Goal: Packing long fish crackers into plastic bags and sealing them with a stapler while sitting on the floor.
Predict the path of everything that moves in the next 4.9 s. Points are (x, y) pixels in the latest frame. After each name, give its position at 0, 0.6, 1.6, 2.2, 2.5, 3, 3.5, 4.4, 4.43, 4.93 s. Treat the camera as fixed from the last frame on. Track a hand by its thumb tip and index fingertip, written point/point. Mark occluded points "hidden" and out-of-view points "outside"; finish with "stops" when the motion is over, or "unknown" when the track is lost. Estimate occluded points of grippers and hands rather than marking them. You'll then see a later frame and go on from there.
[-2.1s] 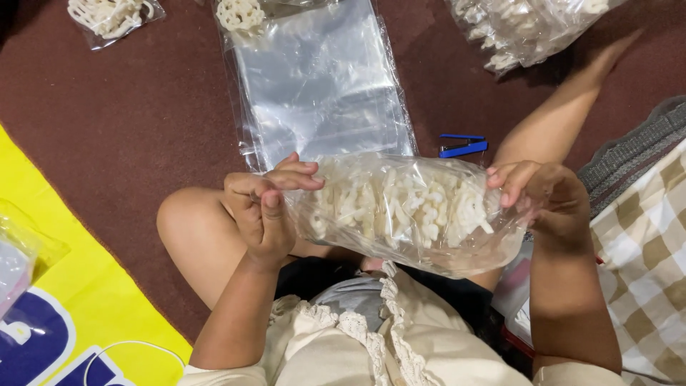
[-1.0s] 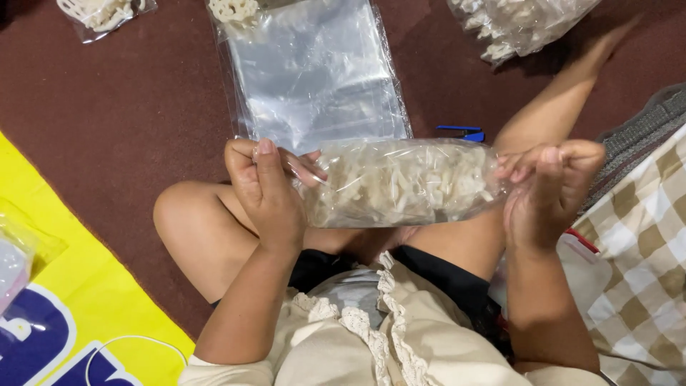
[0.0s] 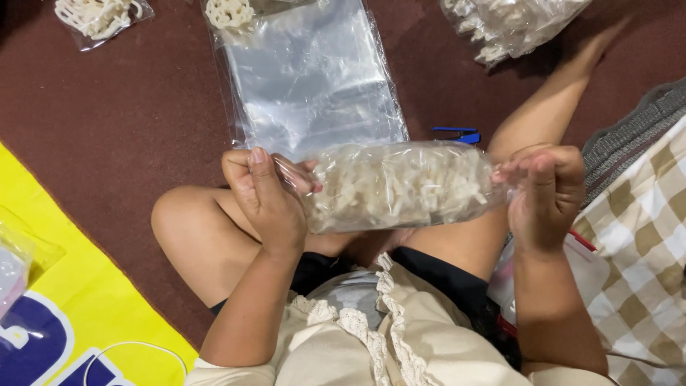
clear plastic bag of fish crackers with white label: (401, 187) (379, 251) (377, 258) (394, 248) (401, 240) (399, 245) (394, 248) (397, 205) (399, 205) (388, 202)
left hand: (255, 154)/(265, 164) (260, 273)/(265, 287) (264, 325)/(260, 336) (283, 334)/(288, 284) (320, 377)/(314, 286) (359, 251)/(391, 216) (368, 255)/(405, 231) (357, 144)/(365, 135) (359, 144)/(368, 134) (246, 206)/(268, 105)
right hand: (545, 160)/(531, 170) (509, 257)/(496, 269) (508, 293)/(500, 302) (546, 285)/(533, 275) (561, 271)/(548, 264) (503, 263)/(504, 233) (456, 276)/(473, 257) (601, 329)/(568, 279) (575, 314)/(532, 274) (393, 229)/(352, 161)

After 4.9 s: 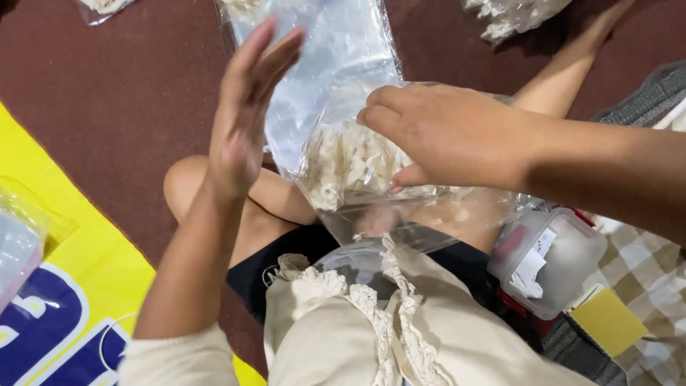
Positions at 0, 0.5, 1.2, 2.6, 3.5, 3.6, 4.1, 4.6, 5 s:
clear plastic bag of fish crackers with white label: (397, 159) (403, 148) (399, 150) (401, 138) (398, 122) (399, 118) (398, 130) stops
left hand: (266, 142)/(284, 49) (367, 196)/(291, 158) (361, 200)/(299, 146) (271, 148)/(278, 151) (251, 128)/(255, 128) (248, 119)/(252, 120) (263, 124)/(259, 112) (256, 121)/(259, 129) (255, 109)/(269, 117)
right hand: (400, 186)/(361, 119) (383, 190)/(375, 186) (384, 195)/(348, 176) (532, 118)/(525, 116) (539, 98)/(541, 101) (541, 95)/(542, 98) (527, 111)/(523, 98) (543, 106)/(543, 116) (555, 97)/(547, 107)

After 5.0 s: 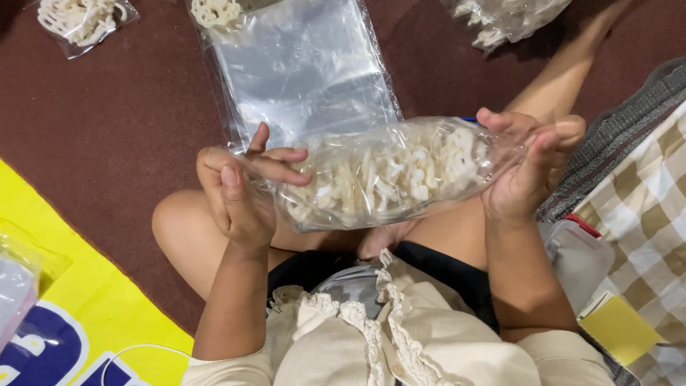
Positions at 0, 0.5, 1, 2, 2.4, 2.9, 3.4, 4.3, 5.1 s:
clear plastic bag of fish crackers with white label: (386, 174) (381, 205) (384, 226) (389, 259) (384, 264) (383, 255) (385, 252) (374, 238) (415, 238)
left hand: (227, 168)/(244, 172) (234, 203)/(251, 208) (247, 220)/(261, 226) (274, 317)/(275, 328) (299, 328)/(295, 332) (291, 325)/(290, 329) (301, 304)/(301, 312) (425, 335)/(463, 281) (354, 299)/(361, 219)
right hand: (548, 132)/(540, 140) (535, 173)/(524, 178) (523, 202)/(527, 217) (515, 264)/(507, 289) (501, 278)/(499, 304) (498, 285)/(501, 310) (502, 284)/(503, 312) (481, 262)/(481, 276) (420, 250)/(415, 226)

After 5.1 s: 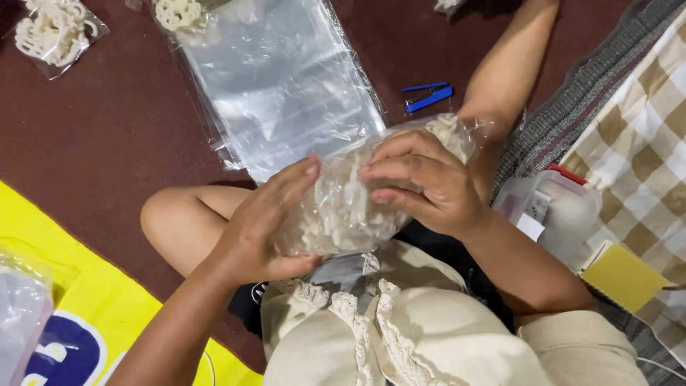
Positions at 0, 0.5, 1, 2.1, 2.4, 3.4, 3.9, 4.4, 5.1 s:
clear plastic bag of fish crackers with white label: (370, 188) (355, 180) (350, 181) (349, 179) (347, 180) (350, 179) (293, 158) (301, 94) (350, 147)
left hand: (323, 256)/(314, 174) (314, 242)/(303, 163) (315, 243)/(309, 162) (329, 224)/(310, 162) (327, 223)/(304, 164) (313, 199)/(305, 187) (196, 94)/(205, 95) (234, 174)/(235, 179) (279, 226)/(276, 220)
right hand: (374, 197)/(366, 174) (334, 195)/(326, 179) (325, 197)/(320, 184) (326, 199)/(316, 182) (313, 199)/(314, 183) (330, 180)/(324, 185) (342, 90)/(343, 67) (412, 128)/(384, 104) (328, 184)/(318, 117)

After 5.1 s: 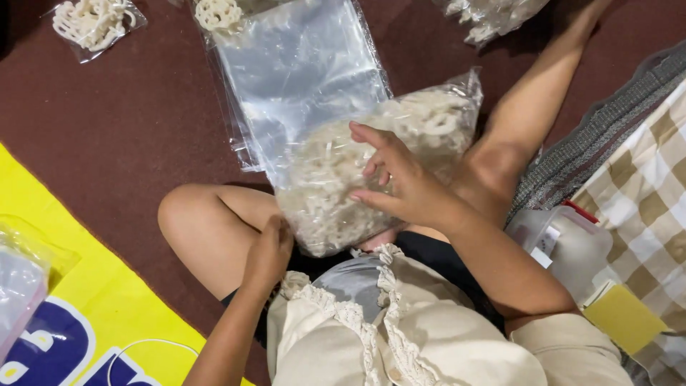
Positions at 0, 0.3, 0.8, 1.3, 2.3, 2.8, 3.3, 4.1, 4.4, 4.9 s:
clear plastic bag of fish crackers with white label: (375, 161) (362, 127) (375, 125) (401, 161) (401, 156) (403, 154) (404, 150) (376, 134) (332, 135) (339, 130)
left hand: (292, 231)/(289, 224) (290, 157)/(281, 162) (323, 127)/(281, 104) (314, 185)/(305, 149) (311, 173)/(305, 160) (317, 160)/(309, 158) (319, 150)/(314, 146) (356, 197)/(316, 101) (332, 177)/(314, 61) (348, 156)/(347, 47)
right hand: (356, 194)/(356, 129) (361, 192)/(355, 158) (395, 170)/(394, 134) (364, 175)/(362, 136) (333, 158)/(340, 157) (336, 154)/(340, 154) (339, 147)/(342, 148) (396, 101)/(397, 95) (440, 77)/(440, 48) (452, 51)/(455, 54)

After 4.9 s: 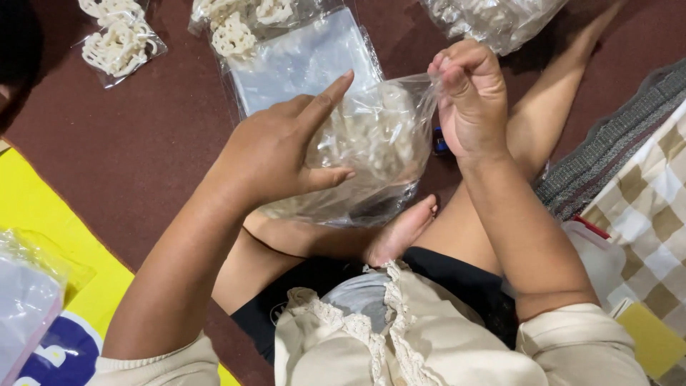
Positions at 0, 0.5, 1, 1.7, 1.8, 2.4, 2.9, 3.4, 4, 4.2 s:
clear plastic bag of fish crackers with white label: (343, 148) (336, 145) (333, 143) (368, 137) (378, 133) (398, 133) (416, 132) (391, 204) (360, 194) (358, 195)
left hand: (352, 173)/(350, 72) (324, 164)/(323, 77) (319, 164)/(315, 77) (341, 141)/(325, 77) (320, 132)/(313, 83) (334, 114)/(337, 87) (335, 113)/(335, 100) (372, 106)/(374, 107) (406, 194)/(362, 139) (399, 183)/(368, 131)
right hand: (449, 74)/(452, 76) (422, 82)/(417, 68) (409, 80)/(411, 75) (466, 58)/(468, 67) (488, 59)/(487, 68) (422, 83)/(412, 53) (472, 99)/(466, 83) (412, 143)/(408, 113) (386, 146)/(376, 135) (382, 138)/(372, 135)

